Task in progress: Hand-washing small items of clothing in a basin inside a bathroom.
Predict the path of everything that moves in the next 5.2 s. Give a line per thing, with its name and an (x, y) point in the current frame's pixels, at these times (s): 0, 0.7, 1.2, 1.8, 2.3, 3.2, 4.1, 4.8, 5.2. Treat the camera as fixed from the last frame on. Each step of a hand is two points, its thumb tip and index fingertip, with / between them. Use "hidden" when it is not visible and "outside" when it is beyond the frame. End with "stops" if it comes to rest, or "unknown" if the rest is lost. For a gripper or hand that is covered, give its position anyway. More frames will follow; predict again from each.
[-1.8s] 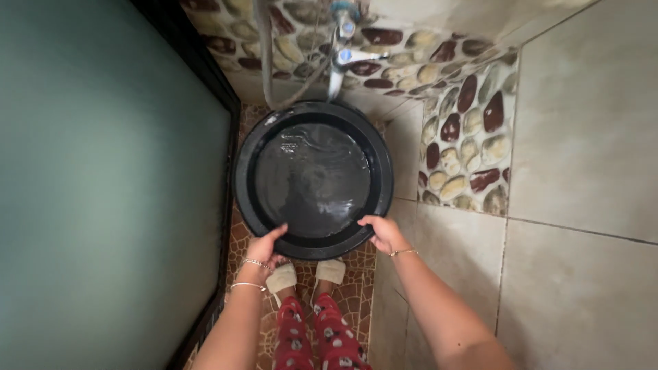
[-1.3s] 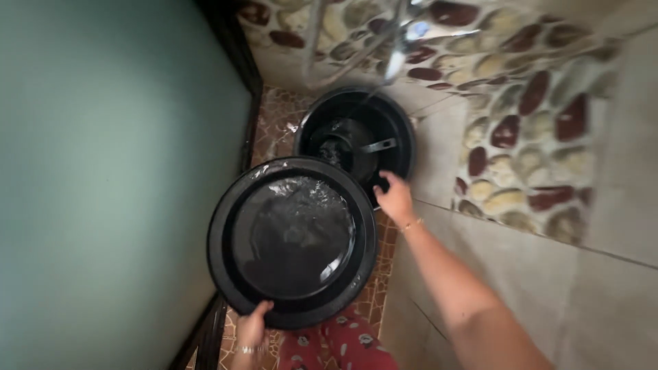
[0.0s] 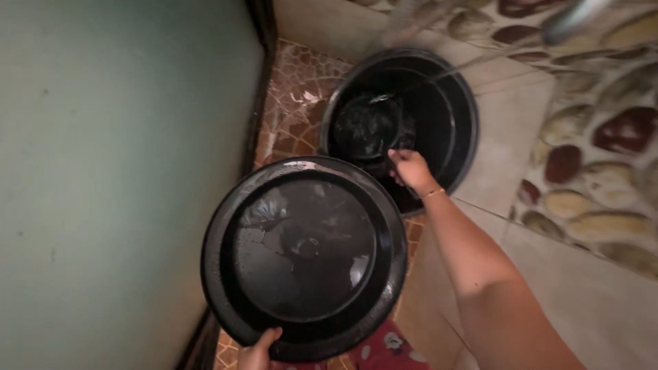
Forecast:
black plastic basin: (304, 257) (311, 241) (326, 205) (331, 203) (329, 202) (323, 233) (307, 231) (327, 217) (324, 216)
black water dipper: (366, 126) (423, 198) (385, 218) (373, 218) (353, 240) (389, 121) (430, 103) (425, 195) (399, 224)
left hand: (277, 329)/(271, 326) (284, 308)/(280, 298) (294, 269)/(293, 266) (293, 261)/(288, 266) (289, 259)/(290, 264) (289, 297)/(287, 285) (282, 295)/(278, 287) (296, 282)/(293, 276) (296, 279)/(294, 274)
right hand: (390, 151)/(388, 164) (450, 270)/(458, 257) (397, 289)/(412, 277) (382, 296)/(396, 284) (402, 295)/(392, 277) (393, 157)/(399, 141) (455, 162)/(439, 162) (415, 285)/(429, 271) (395, 316)/(408, 300)

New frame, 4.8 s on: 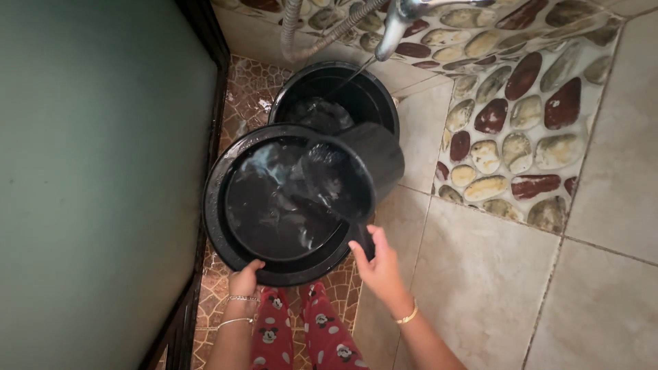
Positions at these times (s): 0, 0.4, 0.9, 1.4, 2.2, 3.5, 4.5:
black plastic basin: (286, 205) (284, 204) (282, 201) (281, 213) (279, 226) (281, 202) (285, 201)
black water dipper: (352, 171) (335, 194) (316, 225) (353, 127) (315, 126) (335, 189) (368, 106)
left hand: (262, 263)/(259, 259) (262, 260)/(260, 256) (262, 262)/(260, 257) (258, 272)/(257, 266) (255, 283)/(255, 281) (257, 257)/(255, 260) (255, 256)/(253, 263)
right hand: (352, 243)/(363, 231) (338, 269)/(348, 256) (356, 280)/(354, 265) (362, 161)/(365, 144) (335, 152)/(334, 149) (348, 267)/(356, 249) (379, 170)/(385, 142)

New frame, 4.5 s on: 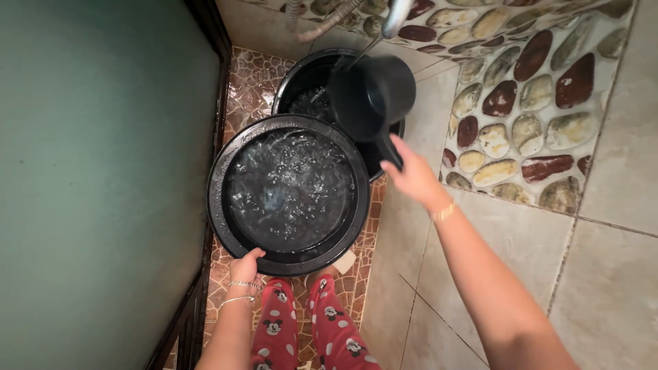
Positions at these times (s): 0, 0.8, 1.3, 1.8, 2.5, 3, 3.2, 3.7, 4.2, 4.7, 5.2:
black plastic basin: (289, 195) (286, 200) (288, 200) (291, 198) (298, 236) (312, 317) (314, 367) outside outside outside outside
black water dipper: (371, 97) (334, 121) (334, 121) (334, 121) (334, 121) (334, 121) (334, 121) (334, 121) (334, 121) (334, 121) hidden
chrome faucet lever: hidden hidden (425, 5) outside stops
left hand: (261, 251)/(259, 258) (258, 255)/(254, 261) (261, 254)/(258, 259) (262, 253)/(257, 261) (255, 296)/(258, 297) outside/(247, 351) outside outside outside outside outside
right hand: (384, 161)/(389, 132) (444, 63)/(461, 43) (416, 64)/(420, 64) (362, 162)/(359, 162) (389, 200)/(381, 201) (439, 296)/(427, 289) (462, 331)/(447, 317) outside outside outside outside

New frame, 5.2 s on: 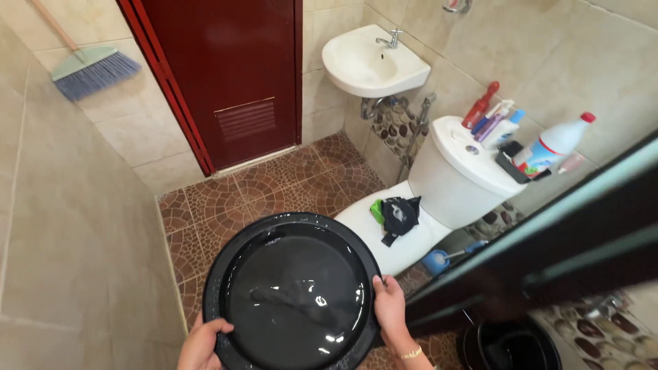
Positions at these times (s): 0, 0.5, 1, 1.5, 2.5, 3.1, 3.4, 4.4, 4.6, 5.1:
black plastic basin: (293, 296) (274, 197) (287, 117) (318, 71) (351, 63) (352, 61) (352, 59) (353, 44) stops
soapy black bra: (400, 216) (400, 216) (400, 216) (400, 216) (400, 216) (400, 216) (400, 216) (400, 216) (391, 216) (422, 161)
left hand: (228, 327)/(223, 297) (219, 207)/(222, 189) (246, 122)/(250, 113) (285, 73)/(293, 67) (325, 63)/(331, 62) (331, 60)/(334, 60) (333, 55)/(334, 52) (381, 101)/(393, 98) (382, 113)/(392, 112) (393, 100)/(399, 102)
right hand: (377, 277)/(370, 280) (346, 202)/(343, 206) (347, 131)/(343, 135) (365, 97)/(363, 101) (384, 91)/(382, 96) (384, 89)/(382, 94) (385, 88)/(386, 95) (375, 222)/(366, 230) (380, 231)/(375, 236) (408, 185)/(417, 188)

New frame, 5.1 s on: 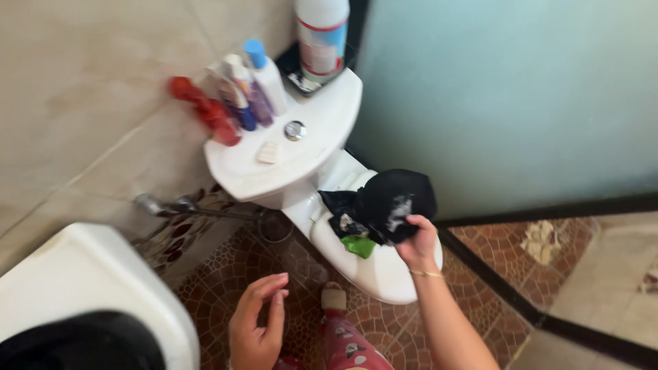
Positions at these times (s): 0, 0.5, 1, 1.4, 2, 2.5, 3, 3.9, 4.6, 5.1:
soapy black bra: (396, 206) outside outside outside outside outside outside outside outside outside
left hand: (277, 292)/(281, 277) outside/(95, 336) outside outside outside/(104, 354) outside outside/(90, 367) (55, 367)/(96, 356) outside outside
right hand: (408, 217)/(398, 201) (97, 337)/(38, 339) outside/(112, 338) (123, 350)/(120, 313) (94, 353)/outside (107, 323)/(124, 311) outside outside (74, 358)/(107, 329) outside

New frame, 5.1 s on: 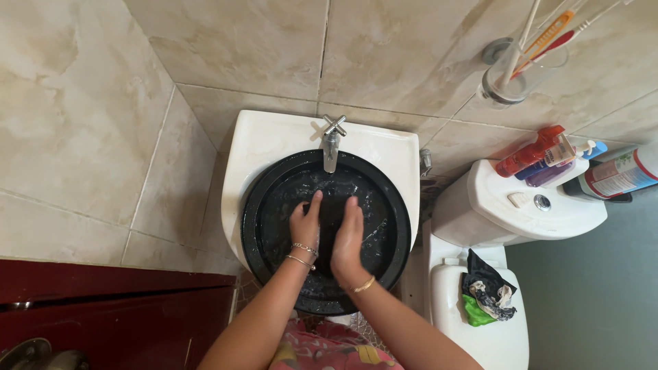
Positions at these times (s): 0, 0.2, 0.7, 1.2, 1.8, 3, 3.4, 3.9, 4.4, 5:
soapy black bra: (329, 224) (333, 225) (327, 225) (334, 220) (326, 221) (329, 213) (321, 220) (316, 206) (320, 213) (346, 215)
left hand: (317, 195)/(321, 208) (321, 200)/(328, 201) (316, 207)/(303, 206) (324, 199)/(335, 207) (317, 217)/(301, 205) (320, 192)/(330, 206) (306, 212)/(291, 200) (312, 196)/(325, 199) (306, 201)/(290, 198) (335, 196)/(338, 219)
right hand: (357, 203)/(339, 203) (345, 191)/(336, 207) (335, 189)/(350, 189) (346, 192)/(339, 215) (342, 189)/(354, 190) (343, 173)/(344, 185) (340, 195)/(347, 191) (330, 182)/(332, 191) (333, 196)/(349, 193) (343, 180)/(350, 197)

